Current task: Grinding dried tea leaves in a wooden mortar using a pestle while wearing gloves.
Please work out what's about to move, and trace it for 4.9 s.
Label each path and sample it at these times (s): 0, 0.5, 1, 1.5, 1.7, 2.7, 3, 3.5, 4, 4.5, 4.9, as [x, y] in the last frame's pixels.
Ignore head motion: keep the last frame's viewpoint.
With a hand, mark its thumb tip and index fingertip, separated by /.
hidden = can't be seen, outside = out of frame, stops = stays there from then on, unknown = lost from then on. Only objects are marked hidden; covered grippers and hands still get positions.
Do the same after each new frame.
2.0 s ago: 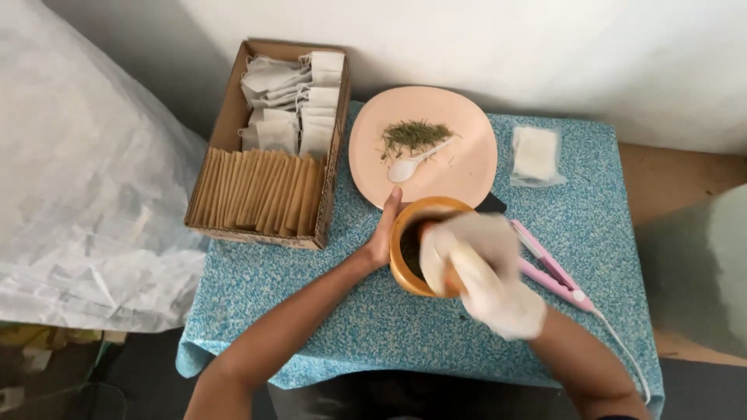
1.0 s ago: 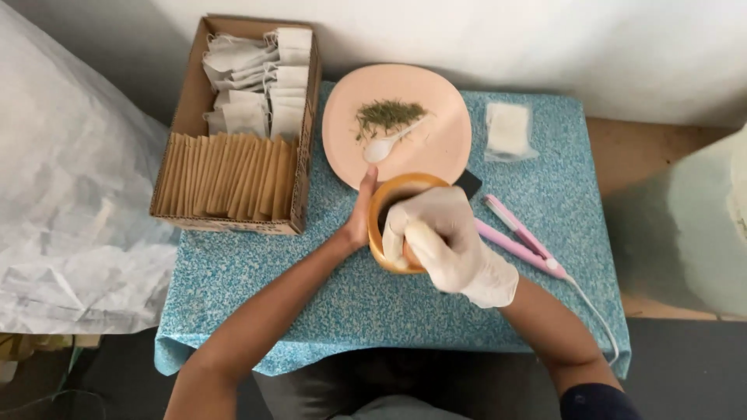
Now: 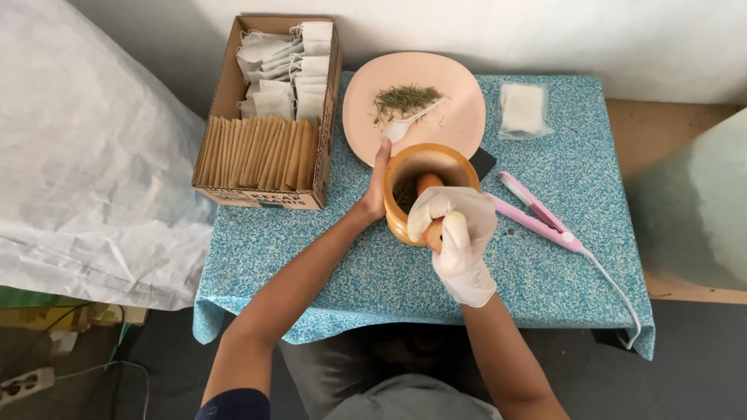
wooden pestle: [433, 210] [423, 196] [432, 133] [441, 144] [433, 148] [430, 155] [424, 157] [422, 158] [424, 152] [422, 155] [420, 160]
left hand: [386, 140]/[433, 159] [388, 138]/[435, 158] [385, 137]/[436, 147] [390, 144]/[443, 155] [384, 143]/[439, 157] [388, 137]/[442, 151] [389, 138]/[444, 154] [396, 148]/[439, 159] [396, 146]/[437, 156] [396, 148]/[436, 160] [397, 154]/[435, 165]
right hand: [448, 208]/[417, 240] [426, 162]/[403, 206] [394, 150]/[410, 136] [441, 85]/[444, 121] [448, 85]/[454, 146] [446, 108]/[437, 171] [418, 122]/[434, 179] [430, 117]/[418, 171] [430, 110]/[436, 169] [429, 116]/[428, 176] [410, 120]/[420, 183]

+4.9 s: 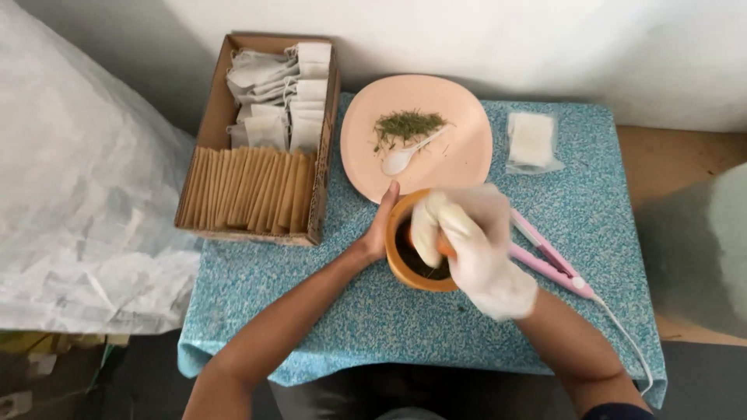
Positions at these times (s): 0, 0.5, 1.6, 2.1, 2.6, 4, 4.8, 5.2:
wooden pestle: [432, 243] [438, 233] [444, 235] [441, 225] [446, 222] [449, 223] [434, 235] [447, 234]
right hand: [422, 199]/[431, 264] [437, 190]/[438, 254] [453, 184]/[465, 250] [454, 176]/[445, 224] [454, 171]/[443, 227] [471, 182]/[452, 237] [441, 193]/[427, 243] [463, 197]/[449, 250]

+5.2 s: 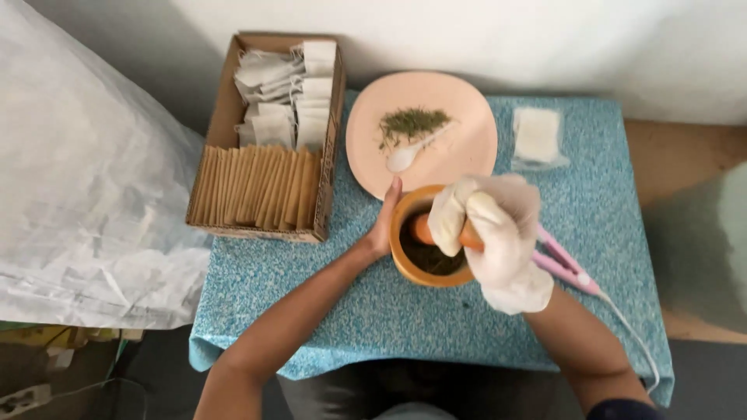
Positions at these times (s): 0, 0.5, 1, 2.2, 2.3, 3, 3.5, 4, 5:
wooden pestle: [448, 232] [451, 236] [442, 235] [435, 239] [447, 241] [443, 238] [440, 239] [437, 241] [433, 239]
left hand: [401, 174]/[449, 187] [402, 175]/[452, 191] [402, 180]/[449, 195] [401, 183]/[441, 194] [400, 174]/[453, 189] [400, 172]/[453, 190] [400, 175]/[452, 195] [401, 173]/[455, 189] [400, 184]/[440, 199]
right hand: [464, 197]/[451, 248] [459, 201]/[454, 257] [445, 186]/[438, 251] [444, 196]/[446, 249] [464, 194]/[453, 259] [451, 194]/[453, 256] [444, 199]/[442, 266] [450, 209]/[434, 268] [446, 206]/[425, 249]

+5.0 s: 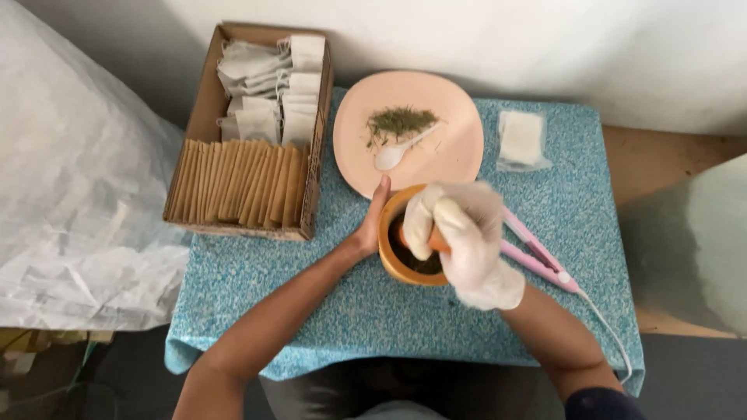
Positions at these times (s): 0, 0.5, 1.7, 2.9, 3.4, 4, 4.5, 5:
left hand: [385, 181]/[424, 196] [386, 171]/[439, 188] [383, 175]/[430, 190] stops
right hand: [437, 204]/[415, 247] [430, 213]/[417, 256] [431, 197]/[426, 256] [427, 192]/[428, 256] [425, 199]/[421, 248] [430, 213]/[422, 265] [430, 214]/[426, 261] [424, 213]/[416, 261]

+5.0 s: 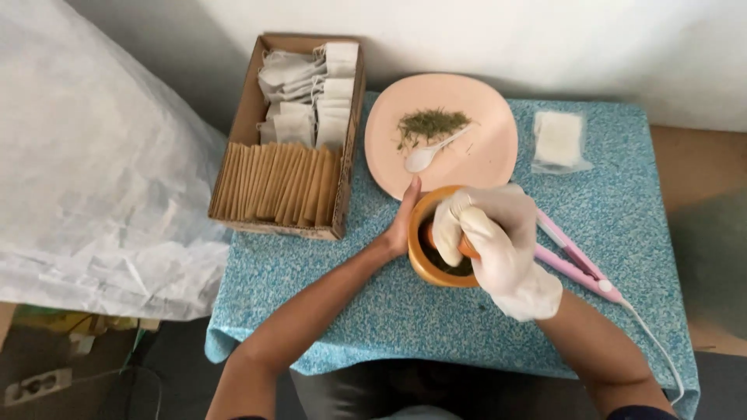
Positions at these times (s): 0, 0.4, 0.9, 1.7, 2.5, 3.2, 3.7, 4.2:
wooden pestle: [453, 240] [456, 234] [458, 231] [469, 222] [469, 228] [470, 230] [474, 230] [472, 224]
right hand: [454, 209]/[445, 259] [470, 204]/[456, 257] [466, 196]/[458, 251] [466, 180]/[463, 230] [459, 186]/[465, 242] [456, 190]/[469, 244] [461, 189]/[477, 243] [473, 175]/[484, 232]

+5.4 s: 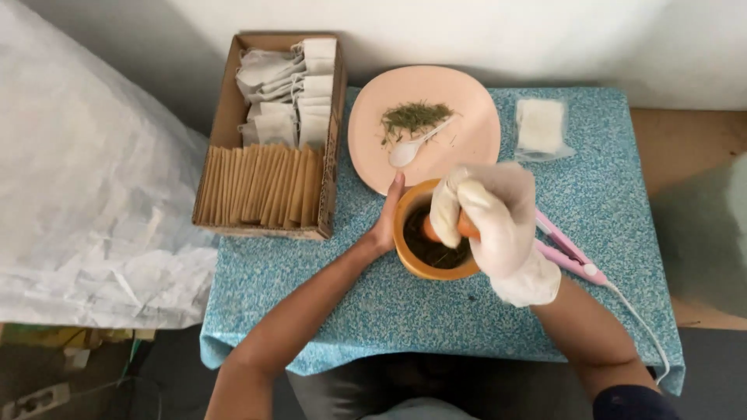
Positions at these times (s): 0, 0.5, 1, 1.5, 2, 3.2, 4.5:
wooden pestle: [452, 226] [453, 236] [453, 230] [445, 228] [444, 243] [448, 228] [441, 233]
right hand: [452, 182]/[446, 238] [452, 196]/[449, 254] [448, 191]/[454, 246] [446, 186]/[450, 242] [446, 195]/[448, 254] [448, 187]/[454, 237] [454, 189]/[452, 230]

